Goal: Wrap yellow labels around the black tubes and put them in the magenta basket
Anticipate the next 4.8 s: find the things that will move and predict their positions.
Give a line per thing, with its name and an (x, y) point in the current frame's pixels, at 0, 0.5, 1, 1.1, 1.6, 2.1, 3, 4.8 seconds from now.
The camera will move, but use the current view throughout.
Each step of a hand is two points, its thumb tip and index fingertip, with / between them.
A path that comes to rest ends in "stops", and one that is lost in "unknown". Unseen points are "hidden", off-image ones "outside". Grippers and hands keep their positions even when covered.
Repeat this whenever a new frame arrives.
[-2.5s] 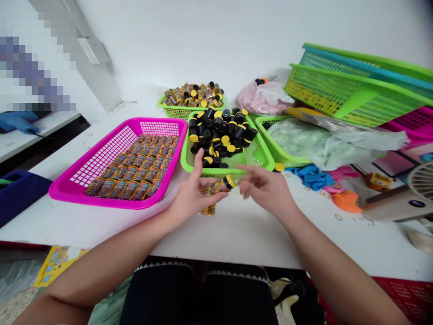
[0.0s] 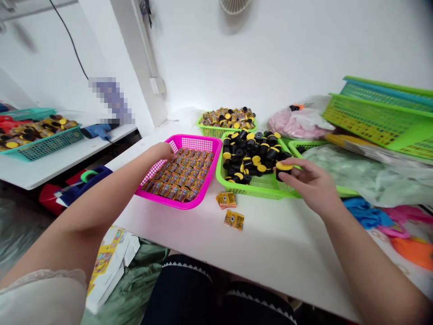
black tube with yellow cap: (283, 171) (278, 182) (281, 180) (287, 179) (272, 192) (260, 197) (249, 198) hidden
yellow printed label: hidden hidden hidden hidden (255, 199) (253, 201) (245, 200) hidden
small stack of yellow labels: (234, 219) (234, 217) (243, 225) (239, 222) stops
left hand: (176, 156)/(173, 154) (237, 231)/(249, 225) (239, 222)/(251, 224) (249, 214)/(258, 216) (253, 194)/(251, 198) (261, 214)/(262, 187) (252, 208)/(242, 164) (214, 141)/(213, 140)
right hand: (278, 174)/(279, 163) (275, 186)/(283, 184) (277, 186)/(285, 185) (281, 186)/(290, 176) (278, 188)/(268, 181) (267, 203)/(261, 188) (255, 202)/(255, 193) (246, 187)/(244, 182)

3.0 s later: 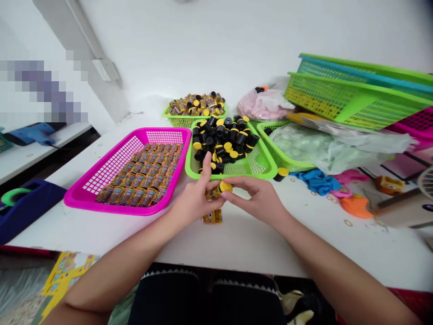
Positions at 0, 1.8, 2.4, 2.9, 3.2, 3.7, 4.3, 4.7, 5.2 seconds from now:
black tube with yellow cap: hidden hidden (265, 149) (281, 149) (260, 161) (240, 179) (237, 182) (234, 185) (222, 187)
yellow printed label: hidden hidden hidden hidden (212, 204) (225, 188) (223, 190) (227, 190) (217, 190)
small stack of yellow labels: (212, 217) (212, 217) (212, 217) (215, 262) (213, 242) (209, 211) stops
left hand: (224, 198)/(208, 154) (178, 132)/(179, 131) (189, 147)/(190, 139) (216, 294)/(228, 270) (233, 212)/(227, 209) (223, 187)/(228, 184) (231, 196)/(230, 174) (226, 193)/(214, 159) (230, 195)/(182, 151)
right hand: (224, 193)/(224, 183) (219, 177)/(217, 172) (258, 147)/(265, 141) (278, 145)/(288, 144) (258, 161)/(272, 161) (244, 171)/(259, 178) (238, 172)/(251, 180) (234, 176)/(250, 183) (232, 192)/(234, 188)

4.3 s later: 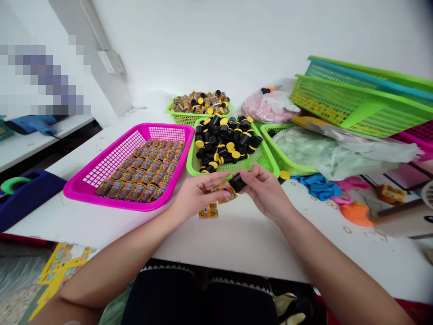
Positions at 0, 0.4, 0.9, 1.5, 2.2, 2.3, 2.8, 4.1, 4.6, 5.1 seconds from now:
black tube with yellow cap: (239, 182) (236, 186) (223, 187) (222, 191) (213, 196) (212, 200) (213, 195) hidden hidden hidden
yellow printed label: (225, 190) (228, 190) (219, 189) (221, 196) (209, 198) hidden hidden hidden hidden hidden
small stack of yellow labels: (208, 210) (208, 210) (208, 210) (208, 210) (208, 210) (208, 210) (208, 210) (208, 210) (210, 253) (215, 220)
left hand: (232, 197)/(231, 174) (227, 193)/(216, 158) (231, 196)/(185, 148) (224, 191)/(192, 146) (234, 209)/(237, 176) (232, 213)/(235, 174) (226, 203)/(219, 166) unknown
right hand: (241, 173)/(253, 182) (236, 176)/(252, 184) (234, 192)/(236, 188) (222, 211)/(228, 181) (213, 212)/(208, 195) (212, 214)/(206, 200) (215, 204)/(203, 200) (248, 165)/(250, 147) (251, 166)/(253, 155) (255, 163)/(260, 152)

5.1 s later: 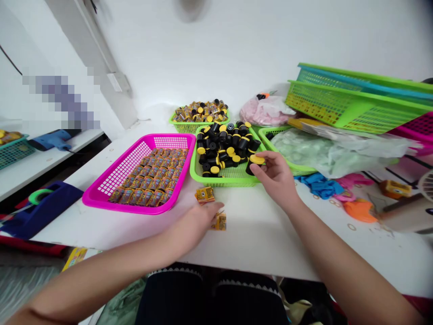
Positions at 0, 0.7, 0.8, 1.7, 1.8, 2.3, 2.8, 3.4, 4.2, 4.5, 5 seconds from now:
black tube with yellow cap: (255, 164) (239, 181) (240, 180) (233, 185) (232, 185) (222, 188) (225, 192) (218, 189) hidden hidden hidden
black tube with yellow cap: hidden hidden hidden hidden hidden hidden hidden hidden hidden (227, 159) (252, 162)
yellow printed label: hidden (227, 192) (226, 190) (216, 191) (215, 190) (218, 189) (222, 193) (215, 192) hidden hidden hidden
left hand: (215, 217)/(223, 211) (224, 192)/(215, 165) (223, 190)/(213, 164) (228, 198)/(204, 163) (227, 198)/(202, 164) (224, 196)/(222, 174) (225, 200)/(229, 186) (231, 196)/(229, 188) (170, 141)/(168, 138) (176, 154)/(173, 154) (230, 256)/(228, 222)
right hand: (252, 166)/(256, 156) (244, 174)/(236, 170) (245, 174)/(236, 170) (232, 179)/(229, 177) (232, 179)/(229, 178) (225, 197)/(222, 181) (225, 196)/(225, 193) (222, 201)/(216, 183) (211, 178)/(212, 172) (224, 162)/(226, 158) (250, 163)/(254, 154)

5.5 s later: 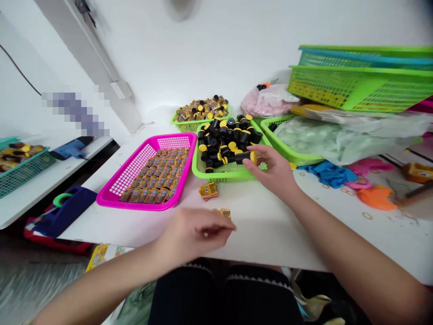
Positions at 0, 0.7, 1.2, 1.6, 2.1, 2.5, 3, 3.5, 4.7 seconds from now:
black tube with yellow cap: (246, 158) (236, 177) (231, 182) (224, 183) (225, 190) (223, 187) (204, 180) hidden hidden
yellow printed label: hidden (223, 185) (222, 187) (219, 186) (223, 196) (223, 193) (198, 185) hidden hidden
small stack of yellow labels: (223, 215) (223, 215) (223, 215) (223, 215) (223, 215) (223, 215) (223, 215) (223, 215) (229, 251)
left hand: (228, 233)/(235, 233) (221, 181)/(227, 171) (230, 194)/(232, 171) (233, 192)/(194, 151) (226, 192)/(195, 155) (230, 191)/(185, 150) (215, 187)/(212, 176) (174, 144)/(171, 144) (218, 265)/(230, 247)
right hand: (245, 162)/(247, 149) (238, 175)/(232, 174) (231, 186)/(231, 181) (228, 185)/(225, 172) (235, 182)/(230, 185) (226, 196)/(221, 180) (229, 186)/(228, 162) (226, 173)/(223, 174) (243, 178)/(238, 163)

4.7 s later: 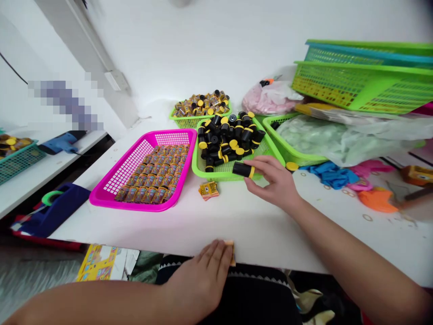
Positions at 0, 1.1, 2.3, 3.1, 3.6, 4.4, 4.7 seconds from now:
black tube with yellow cap: (244, 170) (248, 176) (225, 183) (222, 200) (151, 133) hidden hidden
black tube with yellow cap: hidden hidden hidden hidden hidden (243, 155) (243, 166)
yellow printed label: hidden (228, 186) (222, 185) (218, 203) hidden hidden hidden
small stack of yellow labels: (230, 252) (220, 217) (220, 217) (220, 217) (220, 217) (225, 217) (220, 226)
left hand: (219, 266)/(231, 248) (228, 178)/(233, 193) (235, 189)/(216, 160) (232, 218)/(228, 172) (160, 137)/(159, 137) (220, 225)/(224, 208) (237, 268)/(232, 234)
right hand: (247, 178)/(242, 163) (257, 174)/(248, 171) (237, 191)/(234, 178) (226, 215)/(219, 202) (206, 171)/(216, 169) (242, 161)/(242, 148) (244, 171)/(243, 157)

